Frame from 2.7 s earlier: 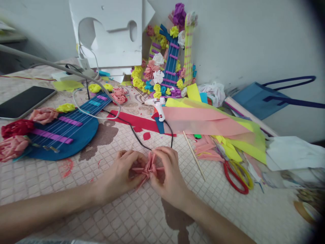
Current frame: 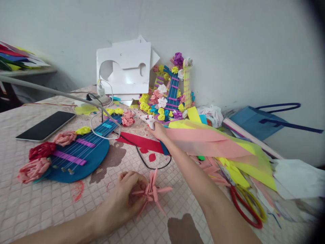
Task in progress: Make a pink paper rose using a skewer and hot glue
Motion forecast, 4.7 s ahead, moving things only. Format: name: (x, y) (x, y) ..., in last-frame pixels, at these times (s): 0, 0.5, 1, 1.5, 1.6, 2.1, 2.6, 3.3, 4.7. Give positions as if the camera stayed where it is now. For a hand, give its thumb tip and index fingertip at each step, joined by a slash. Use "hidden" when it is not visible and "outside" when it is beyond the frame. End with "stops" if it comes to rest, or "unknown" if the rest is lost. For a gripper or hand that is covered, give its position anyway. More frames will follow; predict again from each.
pink paper flower: (151, 190) (151, 191) (161, 192) (169, 194) stops
wooden skewer: (199, 180) (199, 180) (199, 180) (201, 180) (200, 180) (193, 184) stops
left hand: (145, 194)/(146, 193) (145, 194)/(147, 191) (154, 194)/(157, 188) (164, 195)/(165, 189) (164, 197)/(165, 190) (165, 200)/(165, 192) (165, 197)/(165, 190) stops
right hand: (147, 129)/(151, 126) (154, 126)/(156, 123) (201, 158)/(197, 155) (202, 176)/(204, 180) (200, 179)/(202, 184) (218, 179)/(218, 180) (223, 184)/(220, 185) (214, 177)/(210, 168) (221, 192)/(222, 195)

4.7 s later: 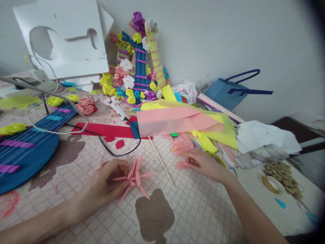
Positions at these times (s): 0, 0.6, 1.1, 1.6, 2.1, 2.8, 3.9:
right hand: (190, 163)/(191, 165) (192, 144)/(189, 145) (188, 144)/(186, 145) (188, 152)/(185, 154) (188, 153)/(187, 155) (193, 151)/(193, 152) (192, 157)/(183, 155)

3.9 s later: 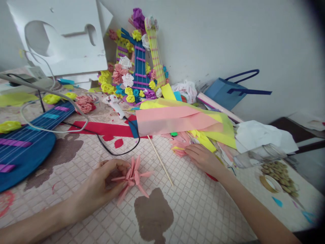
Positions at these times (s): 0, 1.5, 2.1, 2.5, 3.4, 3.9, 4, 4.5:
pink paper flower: (133, 176) (183, 138) (183, 137) (181, 137) (178, 136) (180, 134) (182, 135) (177, 135)
red and yellow scissors: (211, 174) (211, 174) (216, 163) (213, 161) (197, 167) (200, 166) stops
left hand: (128, 181)/(129, 173) (181, 136)/(182, 137) (177, 132)/(179, 133) unknown
right hand: (191, 157)/(183, 154) (183, 148)/(179, 147) (204, 155)/(208, 154) (208, 162)/(213, 155) (195, 169)/(198, 164) (201, 152)/(200, 152) (197, 154)/(195, 153) (187, 163)/(174, 155)

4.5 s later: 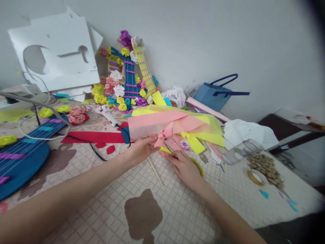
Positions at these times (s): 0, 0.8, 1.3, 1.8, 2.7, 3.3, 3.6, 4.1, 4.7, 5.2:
pink paper flower: (162, 138) (129, 170) (123, 177) (120, 176) (103, 151) (113, 171) (119, 182) (118, 185) (113, 186) (117, 185)
left hand: (158, 138)/(159, 137) (121, 173)/(126, 159) (117, 181)/(121, 165) (117, 179)/(120, 164) unknown
right hand: (176, 164)/(164, 157) (152, 146)/(147, 144) (137, 172)/(129, 169) (133, 177)/(128, 172) (106, 161)/(107, 166) (161, 129)/(158, 135) (148, 139)/(150, 137) (144, 148)/(141, 147) (120, 190)/(110, 185) (128, 166)/(123, 162)

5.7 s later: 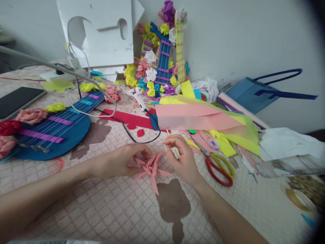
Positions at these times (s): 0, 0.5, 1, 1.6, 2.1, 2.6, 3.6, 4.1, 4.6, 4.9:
pink paper flower: (151, 168) (150, 166) (151, 165) (148, 159) (150, 158) (150, 160) (151, 157) (150, 159) (147, 157) (147, 157)
wooden skewer: (177, 152) (177, 152) (177, 152) (183, 156) (173, 148) (168, 157) (168, 157) (173, 147) (166, 155) (171, 146)
left hand: (146, 171)/(153, 163) (143, 160)/(141, 160) (138, 162)/(141, 165) (140, 164)/(138, 166) (138, 169)/(136, 175) (135, 171)/(136, 175) (145, 165)/(146, 169) (141, 160)/(142, 158) (137, 148)/(140, 149) (144, 159)/(140, 157)
right hand: (168, 149)/(165, 145) (171, 145)/(168, 144) (177, 140)/(175, 139) (182, 150)/(177, 143) (176, 153)/(176, 156) (162, 165)/(168, 169) (162, 163)/(164, 169) (170, 153)/(170, 154) (163, 159)/(171, 164) (170, 150)/(173, 157)

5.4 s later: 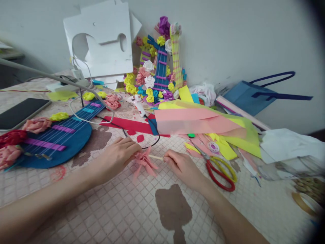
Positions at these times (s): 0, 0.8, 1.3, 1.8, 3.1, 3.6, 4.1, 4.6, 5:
wooden skewer: (164, 159) (159, 168) (154, 172) (149, 174) (150, 175) (149, 174) (147, 176) (145, 175) (145, 171)
left hand: (136, 155)/(140, 156) (133, 167)/(136, 167) (130, 163)/(132, 165) (129, 175)/(141, 176) (146, 179)/(148, 178) (137, 177)/(144, 177) (133, 175)/(140, 174) (130, 173)/(137, 173) (140, 180)/(144, 179)
right hand: (166, 158)/(167, 165) (160, 167)/(161, 170) (153, 174)/(151, 175) (153, 175)/(149, 176) (152, 176)/(148, 175) (153, 177)/(149, 175) (153, 174)/(148, 175) (151, 174)/(144, 171) (149, 174)/(146, 173)

